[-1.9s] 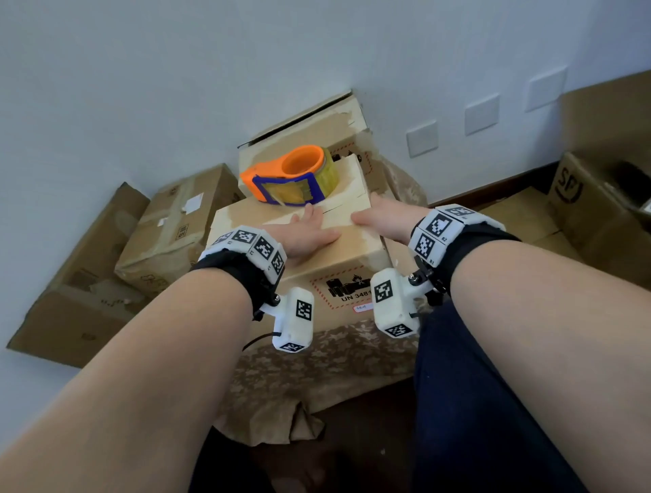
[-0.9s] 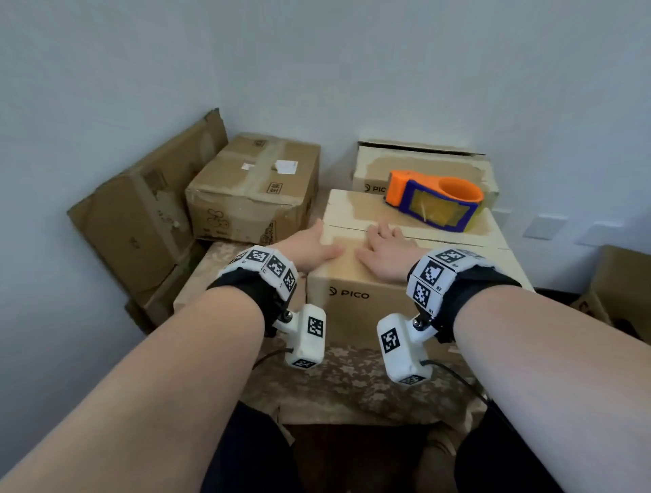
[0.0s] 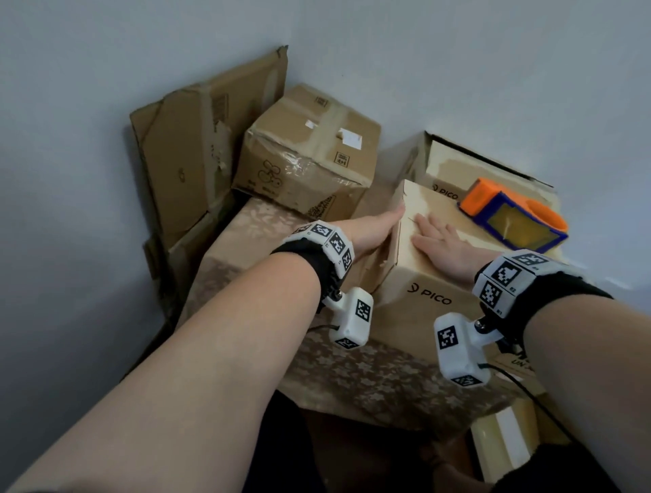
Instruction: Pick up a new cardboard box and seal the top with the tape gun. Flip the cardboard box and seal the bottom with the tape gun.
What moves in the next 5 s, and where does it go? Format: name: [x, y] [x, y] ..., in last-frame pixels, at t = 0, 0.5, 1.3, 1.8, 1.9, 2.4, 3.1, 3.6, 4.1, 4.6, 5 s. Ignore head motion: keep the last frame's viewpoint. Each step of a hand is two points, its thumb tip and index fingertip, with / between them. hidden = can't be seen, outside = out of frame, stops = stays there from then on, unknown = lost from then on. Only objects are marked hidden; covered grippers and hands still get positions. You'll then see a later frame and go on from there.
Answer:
light cardboard PICO box: [463, 280] [463, 280] [461, 269] [461, 281] [462, 281] [444, 285] [481, 299] [493, 301] stops
orange and blue tape gun: [514, 217] [514, 217] [514, 217] [514, 217] [514, 217] [514, 217] [514, 217] [514, 217] [516, 236] [517, 225] [502, 236]
left hand: [418, 197]/[402, 227] [426, 289]/[412, 276] [398, 243]/[380, 240] [389, 232]/[379, 226] [396, 228]/[381, 224] [455, 298]/[410, 239] [457, 302]/[435, 239] [439, 303]/[449, 237] [464, 293]/[444, 251] [501, 198]/[457, 204] [482, 207]/[468, 221]
right hand: [411, 236]/[415, 215] [425, 237]/[421, 219] [547, 301]/[563, 316] [513, 338]/[527, 341] [507, 344]/[516, 347] [512, 312]/[524, 320] [547, 342]/[524, 316] [520, 300]/[554, 336] [519, 257]/[557, 279] [634, 224]/[625, 229] [635, 210]/[610, 235]

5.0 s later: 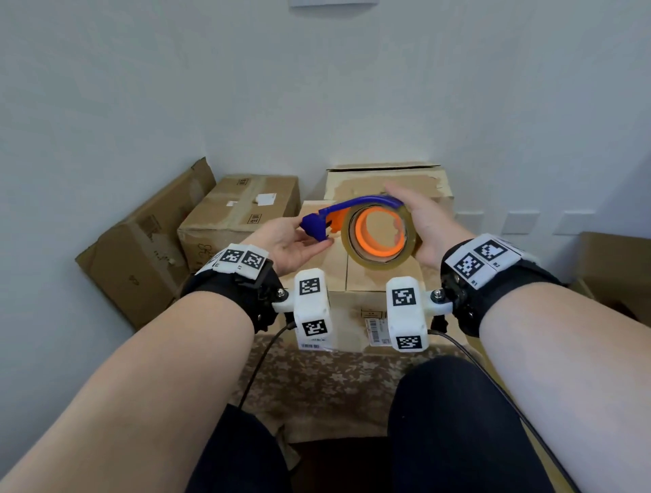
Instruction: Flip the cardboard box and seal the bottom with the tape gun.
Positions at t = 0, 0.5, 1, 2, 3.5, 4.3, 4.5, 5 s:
orange and blue tape gun: [366, 229] [363, 241] [382, 238] [361, 272] [299, 263] [316, 261] [320, 262] [342, 261]
left hand: [308, 221]/[318, 231] [306, 236]/[307, 233] [292, 231]/[295, 220] [264, 278]/[264, 275] [266, 300]/[278, 324] [271, 317]/[278, 317] [269, 319]/[271, 320] [261, 281]/[264, 277]
right hand: [381, 184]/[379, 206] [378, 204]/[365, 222] [369, 200]/[372, 227] [344, 239]/[359, 245] [307, 214]/[322, 223] [319, 213]/[333, 220] [321, 214]/[335, 222] [342, 216]/[352, 227]

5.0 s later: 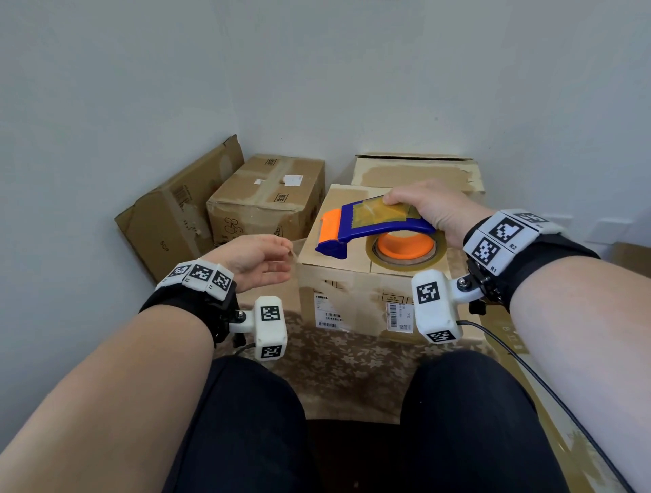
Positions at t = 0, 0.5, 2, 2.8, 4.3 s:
orange and blue tape gun: [381, 232] [377, 233] [380, 253] [339, 263] [341, 268]
left hand: [288, 255]/[292, 251] [285, 252]/[287, 245] [287, 260]/[283, 264] [293, 269]/[293, 274] [277, 253]/[298, 264]
right hand: [376, 196]/[385, 207] [367, 197]/[378, 209] [355, 222]/[380, 234] [341, 287]/[309, 246] [342, 291]/[302, 253]

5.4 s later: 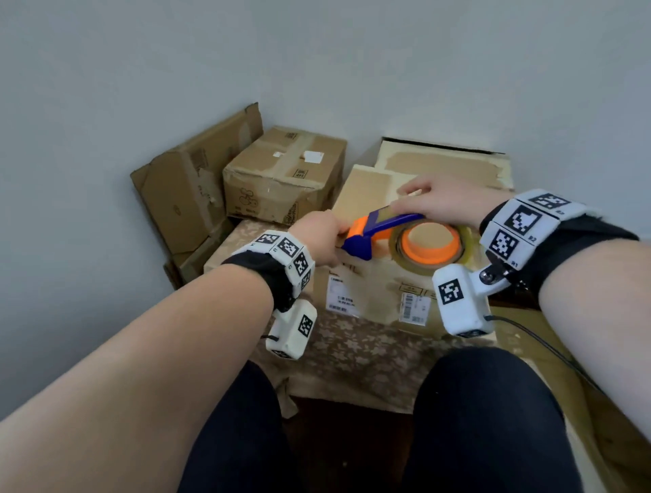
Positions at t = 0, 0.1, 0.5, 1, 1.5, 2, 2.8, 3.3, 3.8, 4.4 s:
light cardboard PICO box: [387, 256] [383, 255] [385, 254] [387, 247] [387, 246] [385, 245] stops
orange and blue tape gun: [407, 237] [407, 237] [418, 238] [458, 246] [456, 249] [460, 248] [499, 258] [496, 260] [513, 266] [531, 275]
left hand: [337, 263]/[350, 238] [338, 260]/[346, 242] [338, 257]/[341, 245] [336, 259]/[349, 220] [344, 276]/[352, 222] [391, 291]/[385, 223] [402, 292]/[385, 221] [419, 304]/[418, 234] [419, 304]/[419, 229] [458, 299]/[463, 239]
right hand: [386, 207]/[394, 196] [391, 202]/[405, 202] [414, 198]/[429, 218] [447, 212]/[459, 233] [441, 213]/[474, 235] [450, 215]/[474, 233] [487, 227]/[498, 241] [485, 226]/[496, 244] [512, 234]/[513, 251] [530, 246]/[536, 268]

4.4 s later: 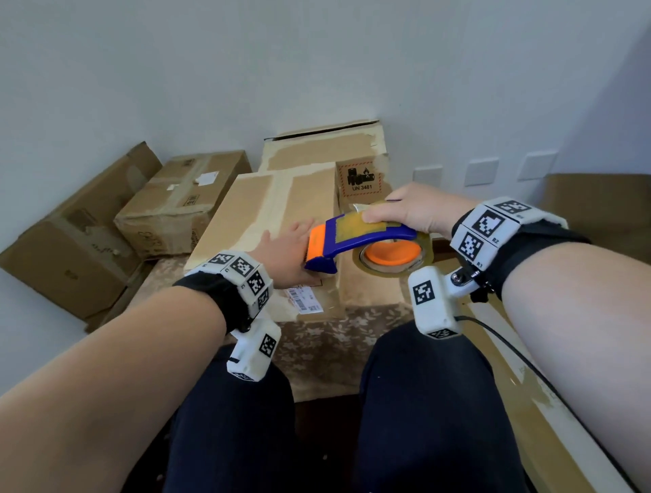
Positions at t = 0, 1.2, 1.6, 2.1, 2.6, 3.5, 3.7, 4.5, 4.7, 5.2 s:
light cardboard PICO box: [275, 242] [267, 237] [273, 236] [274, 234] [274, 233] [279, 230] [278, 232] [272, 230] [271, 229] [271, 240]
orange and blue tape gun: [368, 241] [373, 246] [409, 252] [387, 273] [398, 277] [400, 282] [392, 275] [367, 250] [368, 274] [373, 192]
left hand: [330, 281]/[327, 221] [322, 288]/[322, 228] [325, 292]/[318, 222] [323, 246]/[312, 224] [324, 254]/[312, 217] [321, 263]/[313, 214] [321, 267]/[316, 212] [331, 262]/[318, 211] [323, 264]/[319, 210] [329, 274]/[323, 209]
right hand: [353, 215]/[376, 232] [362, 218]/[374, 234] [399, 224]/[404, 238] [381, 246]/[397, 266] [399, 247]/[404, 265] [386, 248]/[413, 269] [370, 239]/[393, 259] [362, 221]/[379, 229] [362, 236]/[377, 244] [368, 172]/[383, 190]

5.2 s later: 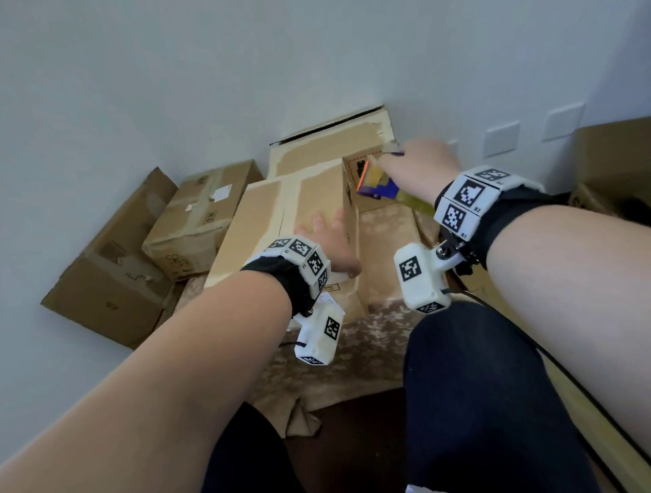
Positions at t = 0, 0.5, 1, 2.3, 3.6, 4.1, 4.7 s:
orange and blue tape gun: [392, 183] [305, 202] [313, 204] stops
left hand: [357, 273]/[340, 208] [306, 278]/[315, 235] [302, 271]/[316, 235] [307, 269]/[317, 239] [328, 270]/[322, 238] [301, 262]/[296, 246] [205, 297]/[219, 261]
right hand: [383, 163]/[401, 179] [315, 202]/[312, 187] [349, 263]/[325, 244] [327, 266]/[322, 248] [323, 267]/[319, 250] [313, 285]/[336, 252] [237, 293]/[244, 260]

